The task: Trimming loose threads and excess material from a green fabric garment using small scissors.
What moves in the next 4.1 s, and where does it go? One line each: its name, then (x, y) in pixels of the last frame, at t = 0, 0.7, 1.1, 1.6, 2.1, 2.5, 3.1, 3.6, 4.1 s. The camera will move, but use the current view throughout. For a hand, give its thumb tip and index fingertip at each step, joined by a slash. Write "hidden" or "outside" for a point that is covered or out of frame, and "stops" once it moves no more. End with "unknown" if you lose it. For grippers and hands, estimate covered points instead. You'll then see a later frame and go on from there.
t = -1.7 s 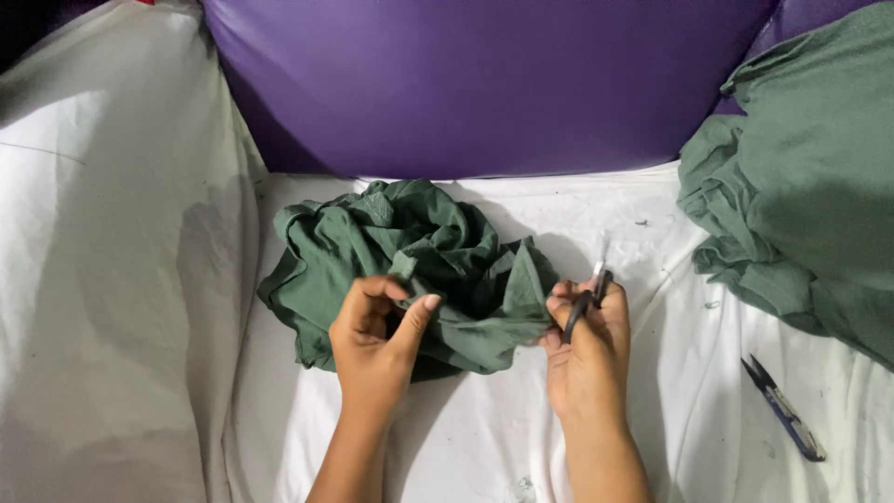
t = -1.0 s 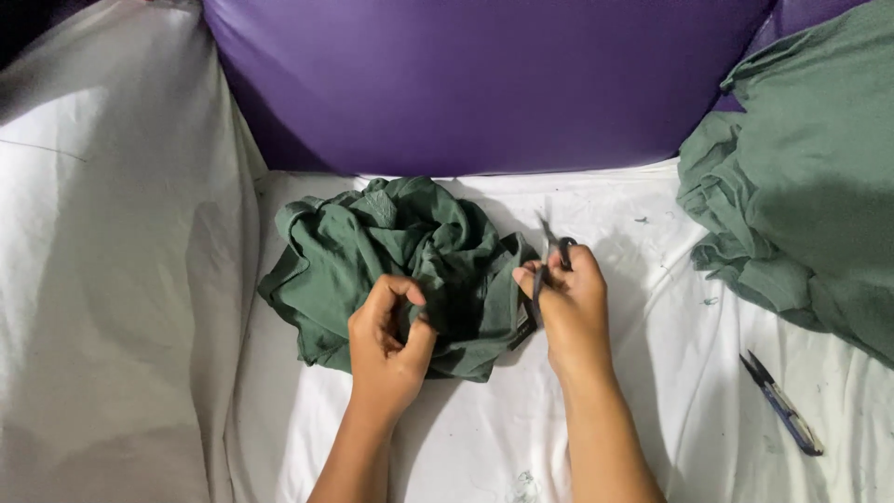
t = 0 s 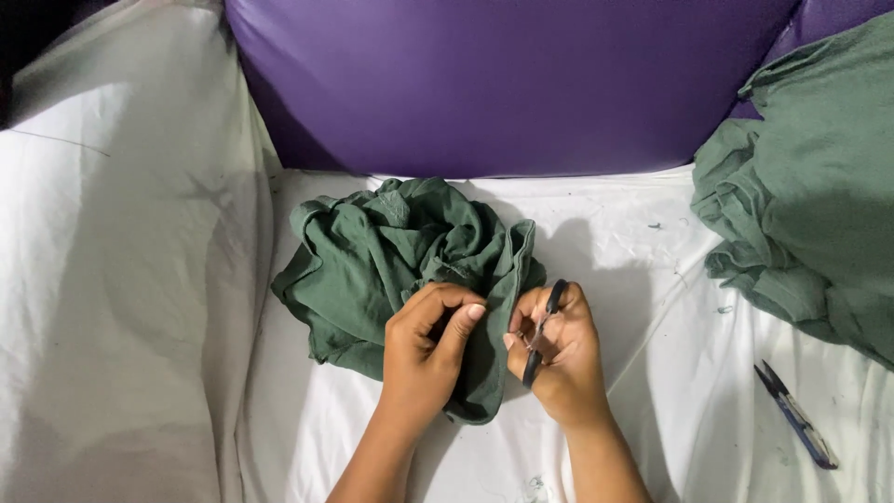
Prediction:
small black-handled scissors: (542, 328) (589, 308) (616, 293) (587, 309) (635, 299) (604, 315) (609, 320) (643, 297) (563, 302)
left hand: (481, 305)/(481, 305) (445, 320)/(446, 339) (508, 421)/(483, 406) (496, 324)/(501, 322) (478, 332)/(476, 352) (484, 313)/(484, 323) (491, 320)/(491, 324) (440, 305)/(422, 291) (443, 306)/(441, 309)
right hand: (508, 342)/(538, 317) (540, 327)/(564, 303) (562, 327)/(581, 293) (537, 331)/(559, 302) (576, 329)/(587, 295) (554, 343)/(570, 306) (560, 347)/(576, 307) (601, 307)/(631, 296) (526, 305)/(558, 299)

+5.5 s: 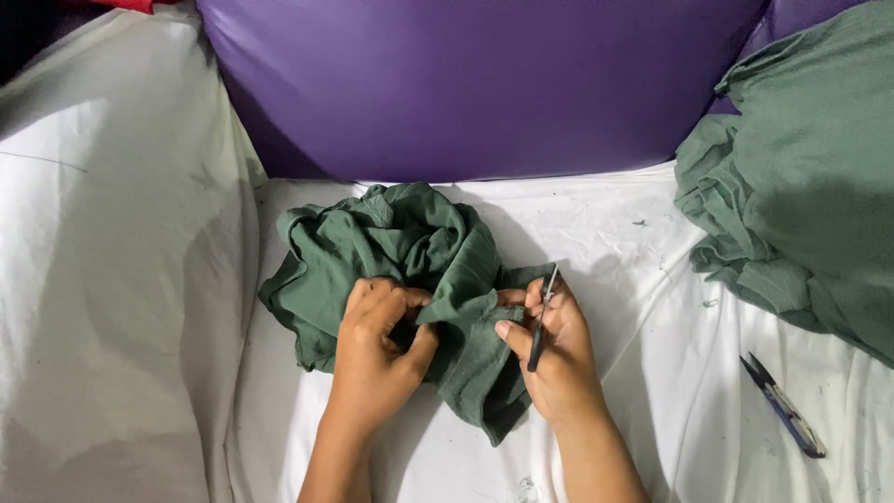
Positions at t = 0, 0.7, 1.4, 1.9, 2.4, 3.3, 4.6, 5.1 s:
small black-handled scissors: (543, 314) (524, 312) (558, 318) (518, 304) (536, 312) (495, 304) (466, 341) (469, 334)
left hand: (424, 326)/(432, 312) (427, 342)/(453, 333) (434, 345)/(443, 338) (481, 348)/(464, 345) (478, 320)/(480, 304) (441, 297)/(445, 291) (422, 288)/(420, 285) (431, 294)/(424, 284)
right hand: (500, 329)/(528, 306) (493, 320)/(522, 305) (510, 319)/(539, 303) (489, 311)/(515, 297) (490, 321)/(521, 304) (479, 330)/(517, 314) (462, 359)/(471, 392) (466, 354)/(478, 384)

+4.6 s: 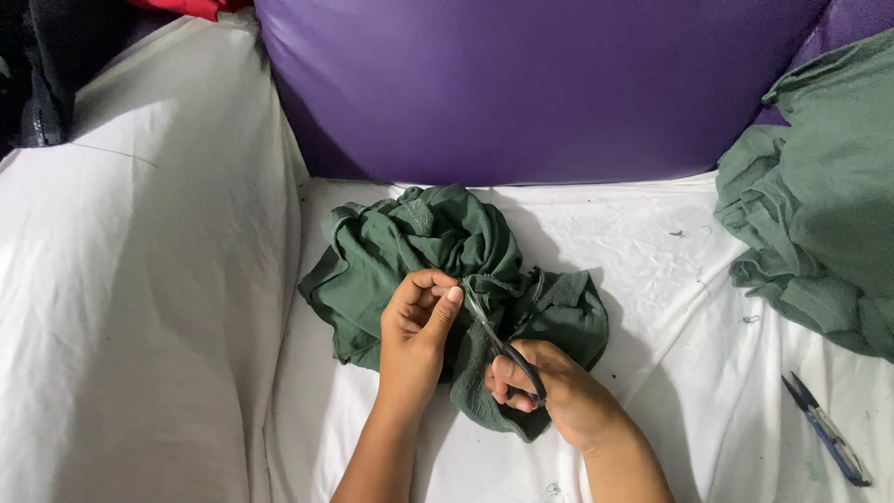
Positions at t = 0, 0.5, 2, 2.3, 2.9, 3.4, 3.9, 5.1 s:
small black-handled scissors: (499, 345) (501, 339) (526, 312) (522, 303) (503, 350) (502, 350) (497, 344) (560, 282)
left hand: (456, 291)/(455, 288) (465, 297)/(458, 286) (466, 297)/(461, 294) (457, 291)/(457, 295) (455, 290)/(456, 298) (459, 293)/(460, 299) (464, 295)/(467, 305) (495, 312)/(500, 289)
right hand: (494, 363)/(501, 396) (498, 358)/(508, 389) (516, 330)/(518, 329) (507, 339)/(539, 318) (506, 381)/(512, 400) (494, 364)/(507, 395) (492, 360)/(503, 390) (521, 293)/(557, 275)

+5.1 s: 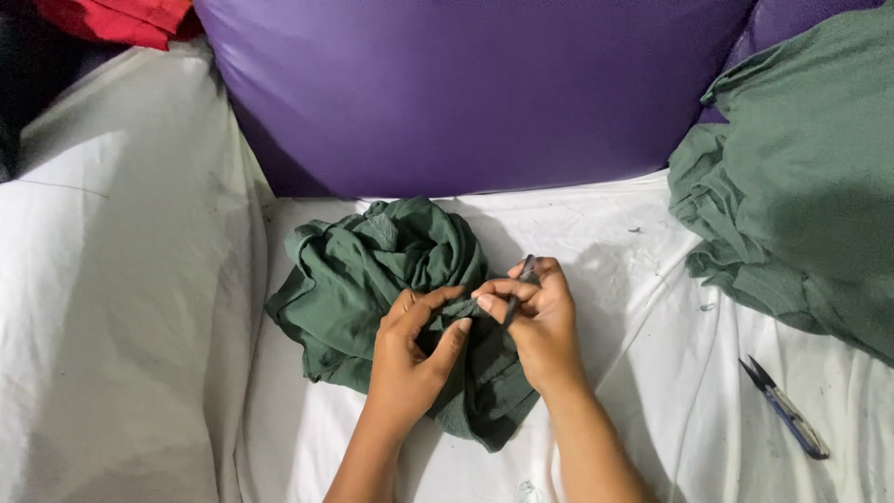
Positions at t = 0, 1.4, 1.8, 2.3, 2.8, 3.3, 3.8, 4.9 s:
small black-handled scissors: (520, 286) (590, 292) (513, 317) (522, 319) (513, 320) (491, 334) (487, 322) (477, 318)
left hand: (457, 321)/(462, 298) (453, 317)/(464, 322) (461, 321)/(467, 329) (475, 332)/(472, 309) (467, 326)/(473, 327) (428, 302)/(433, 310) stops
right hand: (483, 300)/(517, 280) (538, 293)/(572, 285) (491, 321)/(518, 307) (491, 318)/(525, 307) (483, 320)/(515, 306) (479, 365)/(510, 351) (484, 350)/(524, 333) (494, 344)/(518, 321)

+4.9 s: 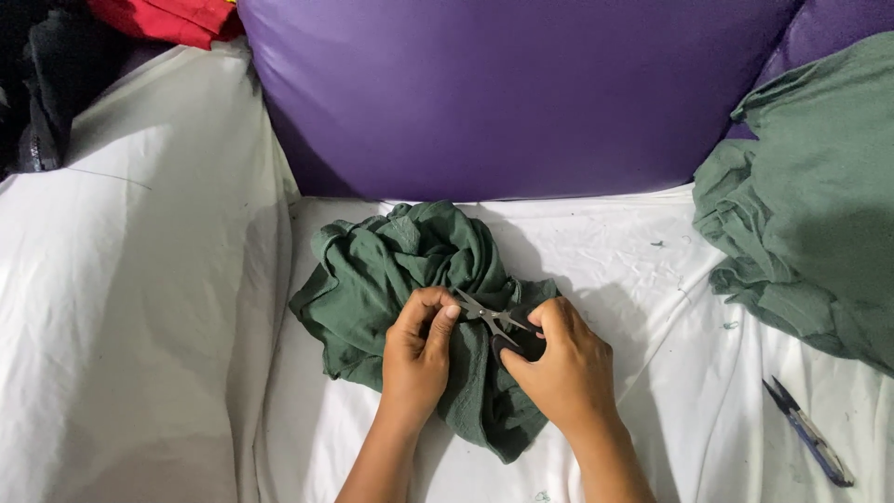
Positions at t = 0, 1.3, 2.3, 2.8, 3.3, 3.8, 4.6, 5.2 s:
small black-handled scissors: (497, 323) (557, 285) (537, 320) (547, 315) (598, 291) (595, 301) (593, 307) (522, 358)
left hand: (452, 306)/(456, 311) (470, 380)/(448, 345) (441, 316)/(422, 279) (459, 325)/(446, 295) (513, 369)/(501, 331) (462, 321)/(469, 312) (479, 363)/(470, 353) (446, 310)/(446, 322)
right hand: (513, 349)/(538, 328) (543, 297)/(570, 277) (503, 335)/(531, 307) (509, 324)/(544, 304) (553, 306)/(577, 297) (542, 321)/(571, 292) (543, 324)/(570, 295) (483, 392)/(514, 328)

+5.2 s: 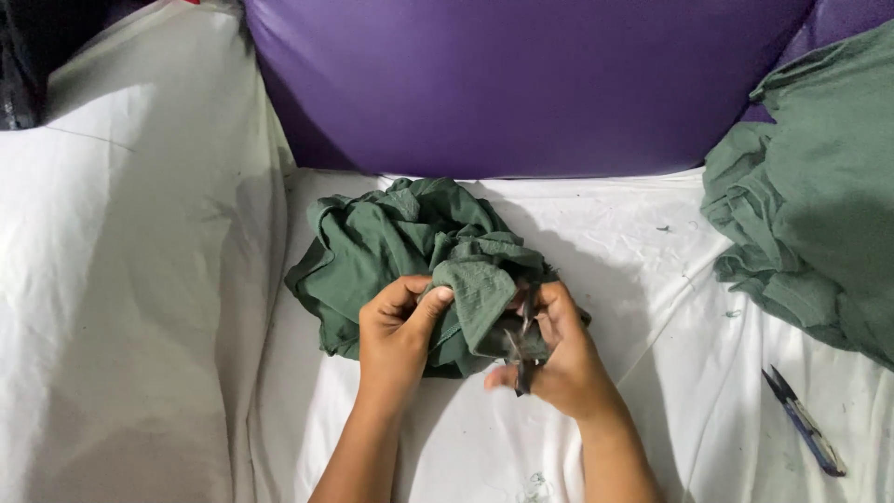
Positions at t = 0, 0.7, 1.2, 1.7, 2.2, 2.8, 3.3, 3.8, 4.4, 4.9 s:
crumpled green garment with black tag: (423, 275) (420, 278) (424, 272) (428, 275) (440, 278) (433, 280) (441, 291) (430, 294) (420, 294) (411, 300)
small black-handled scissors: (524, 340) (575, 317) (556, 314) (522, 325) (590, 297) (556, 307) (575, 321) (597, 300) (504, 342) (471, 337)
left hand: (447, 289)/(446, 301) (442, 290)/(442, 302) (492, 351)/(453, 260) (427, 280)/(417, 273) (392, 276)/(377, 268) (390, 273)/(381, 246) (521, 338)/(511, 314) (418, 291)/(413, 297) (432, 310)/(439, 299) (455, 325)/(442, 305)
right hand: (482, 373)/(516, 309) (513, 337)/(538, 299) (521, 315)/(550, 293) (510, 329)/(533, 300) (546, 303)/(572, 287) (533, 316)/(560, 287) (523, 332)/(559, 298) (558, 292)/(607, 296) (470, 333)/(506, 321) (437, 323)/(477, 308)

